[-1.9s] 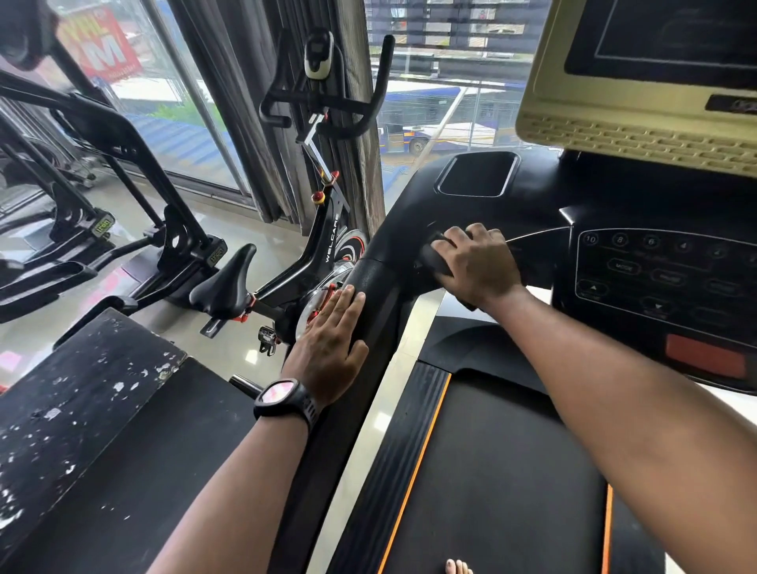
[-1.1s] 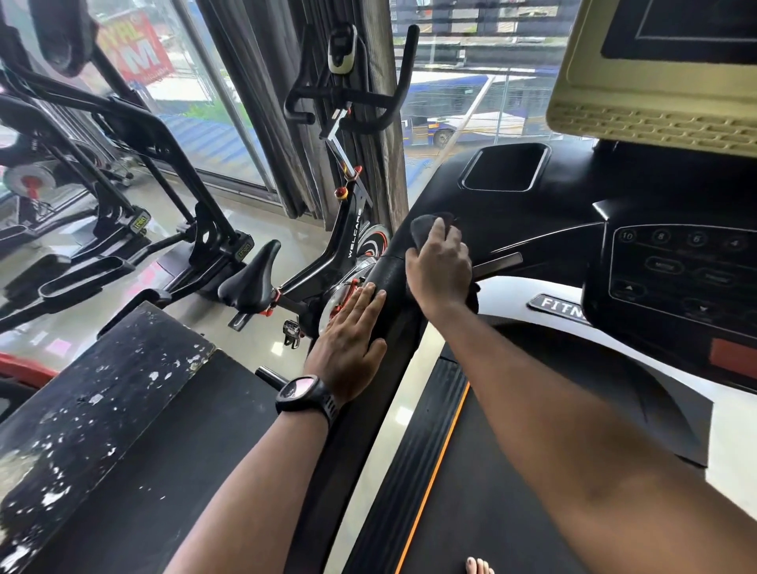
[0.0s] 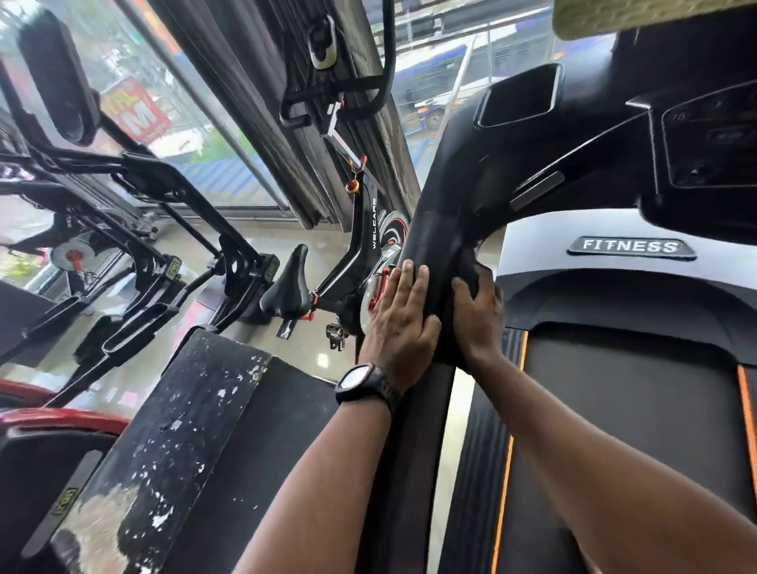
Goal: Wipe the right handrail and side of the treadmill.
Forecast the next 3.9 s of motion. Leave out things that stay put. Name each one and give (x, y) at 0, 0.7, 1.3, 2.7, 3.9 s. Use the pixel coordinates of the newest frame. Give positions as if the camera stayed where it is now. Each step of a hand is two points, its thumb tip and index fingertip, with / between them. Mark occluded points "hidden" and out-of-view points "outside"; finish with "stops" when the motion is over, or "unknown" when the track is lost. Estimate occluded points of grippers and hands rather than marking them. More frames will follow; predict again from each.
dark folded cleaning cloth: (460, 302) (459, 321) (463, 307) (455, 308) (455, 318)

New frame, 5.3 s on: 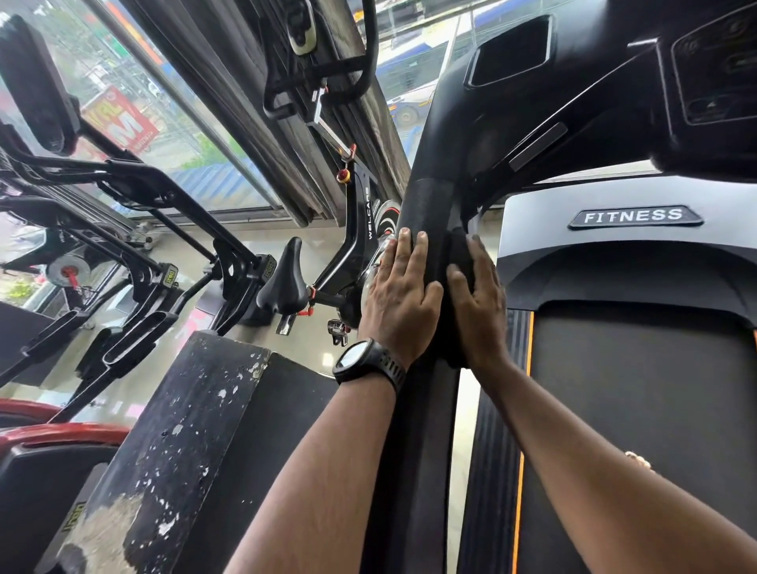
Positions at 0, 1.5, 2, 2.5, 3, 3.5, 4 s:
dark folded cleaning cloth: (457, 290) (459, 311) (456, 347) (450, 338) (451, 360) (442, 389) (444, 354)
left hand: (433, 280)/(420, 231) (432, 278)/(419, 229) (432, 278)/(418, 228) (431, 285)/(415, 240) (421, 327)/(406, 277) (414, 370)/(400, 314) (414, 365)/(403, 310)
right hand: (452, 268)/(467, 236) (466, 275)/(474, 259) (465, 308)/(471, 291) (449, 312)/(459, 281) (456, 329)/(463, 305) (444, 360)/(453, 328) (445, 330)/(452, 298)

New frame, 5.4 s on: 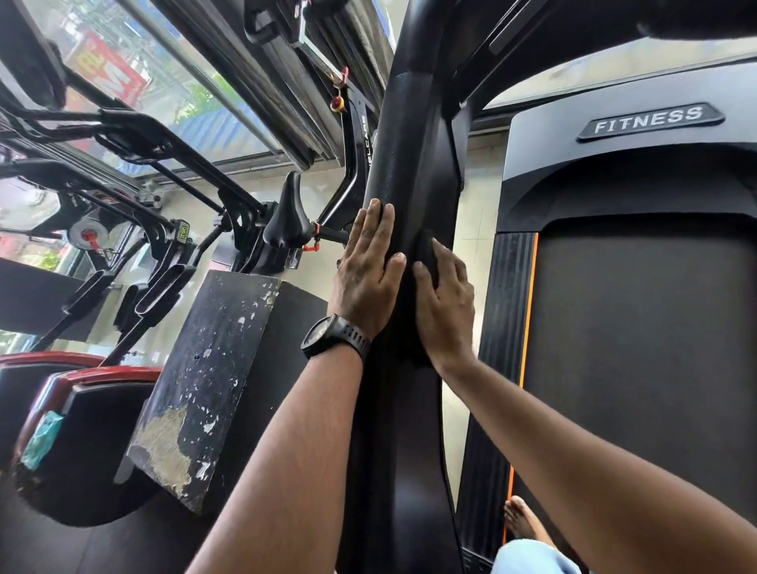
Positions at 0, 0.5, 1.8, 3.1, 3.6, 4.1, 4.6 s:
dark folded cleaning cloth: (423, 292) (420, 286) (424, 332) (435, 359) (417, 383) (420, 396) (417, 402)
left hand: (397, 251)/(385, 205) (396, 252)/(385, 204) (387, 321)/(371, 273) (382, 325)/(372, 274) (379, 366)/(365, 316) (377, 385)/(363, 332) (376, 385)/(364, 331)
right hand: (424, 263)/(435, 239) (417, 266)/(427, 236) (425, 306)/(436, 279) (435, 330)/(447, 312) (417, 358)/(428, 326) (418, 370)/(430, 341) (413, 379)/(429, 347)

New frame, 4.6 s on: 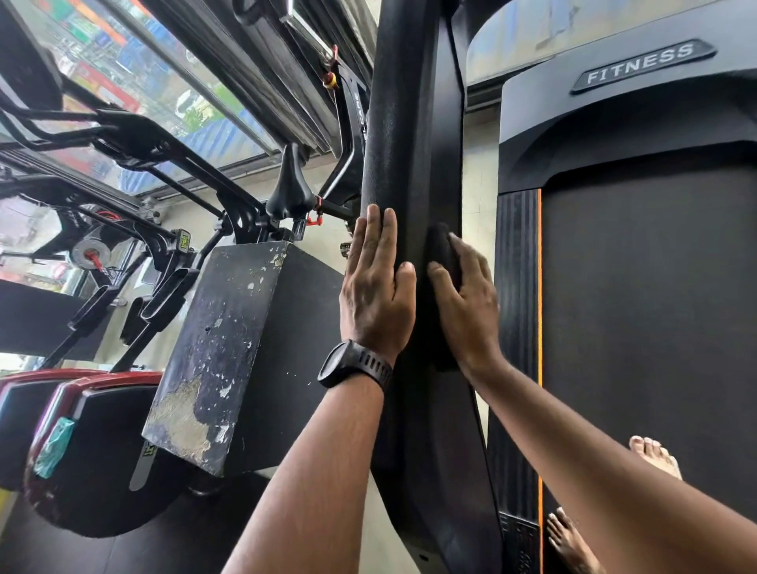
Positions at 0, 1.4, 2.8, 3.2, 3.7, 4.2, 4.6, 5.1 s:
dark folded cleaning cloth: (444, 290) (447, 283) (454, 279) (453, 304) (443, 311) (431, 313) (438, 313) (447, 327)
left hand: (401, 263)/(383, 210) (395, 260)/(382, 208) (394, 259)/(382, 209) (396, 261)/(385, 208) (395, 260)/(382, 208) (400, 280)/(382, 230) (401, 299)/(381, 249) (399, 300)/(379, 247)
right hand: (438, 262)/(451, 232) (442, 255)/(453, 227) (451, 248)/(458, 228) (451, 271)/(455, 252) (442, 280)/(449, 256) (427, 297)/(436, 263) (434, 290)/(440, 259) (447, 294)/(456, 272)

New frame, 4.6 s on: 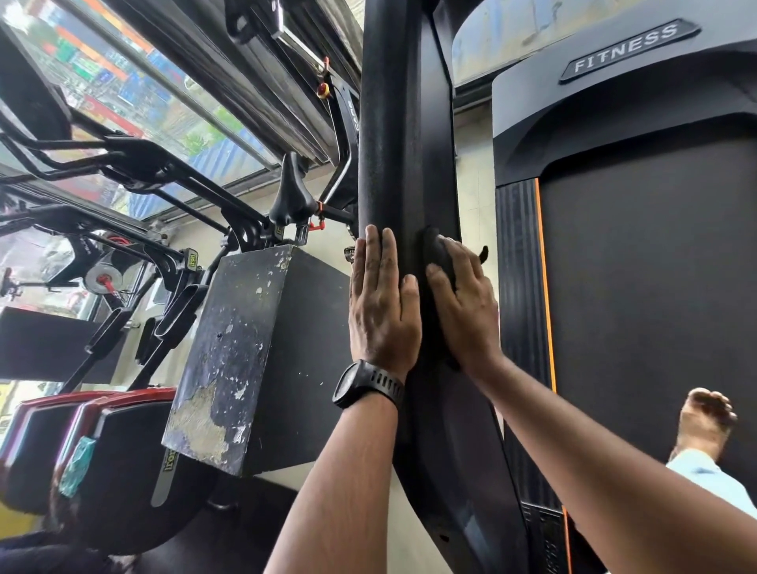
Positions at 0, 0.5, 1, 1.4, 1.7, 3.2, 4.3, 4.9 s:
dark folded cleaning cloth: (440, 290) (451, 306) (457, 308) (459, 321) (463, 342) (454, 350) (475, 336) (465, 384)
left hand: (403, 276)/(381, 230) (401, 277)/(378, 228) (404, 278)/(382, 229) (403, 277)/(381, 229) (409, 291)/(381, 236) (407, 323)/(380, 276) stops
right hand: (434, 266)/(439, 238) (448, 273)/(456, 252) (453, 278)/(457, 254) (455, 292)/(459, 271) (453, 318)/(474, 293) (448, 323)/(459, 296) (468, 313)/(476, 304) (463, 353)/(469, 335)

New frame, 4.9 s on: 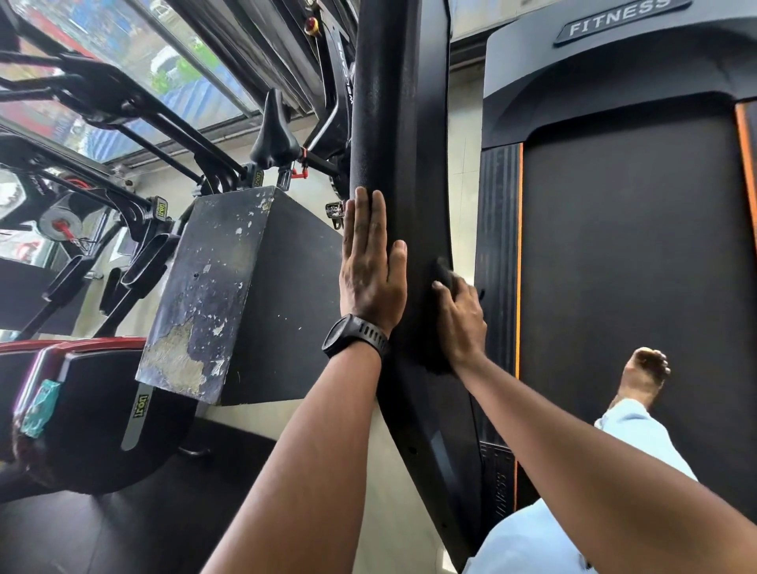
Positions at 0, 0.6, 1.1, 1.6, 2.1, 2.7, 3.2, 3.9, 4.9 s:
dark folded cleaning cloth: (441, 311) (432, 300) (428, 251) (439, 278) (406, 255) (375, 393) outside outside outside
left hand: (394, 241)/(371, 194) (393, 241)/(370, 195) (393, 242)/(371, 195) (401, 245)/(372, 197) (391, 235)/(381, 235) (321, 387)/(335, 383) outside outside outside
right hand: (442, 281)/(448, 269) (435, 273)/(438, 258) (423, 230)/(432, 203) (433, 245)/(436, 237) (396, 229)/(430, 179) (327, 350)/(344, 325) outside/(272, 520) outside outside

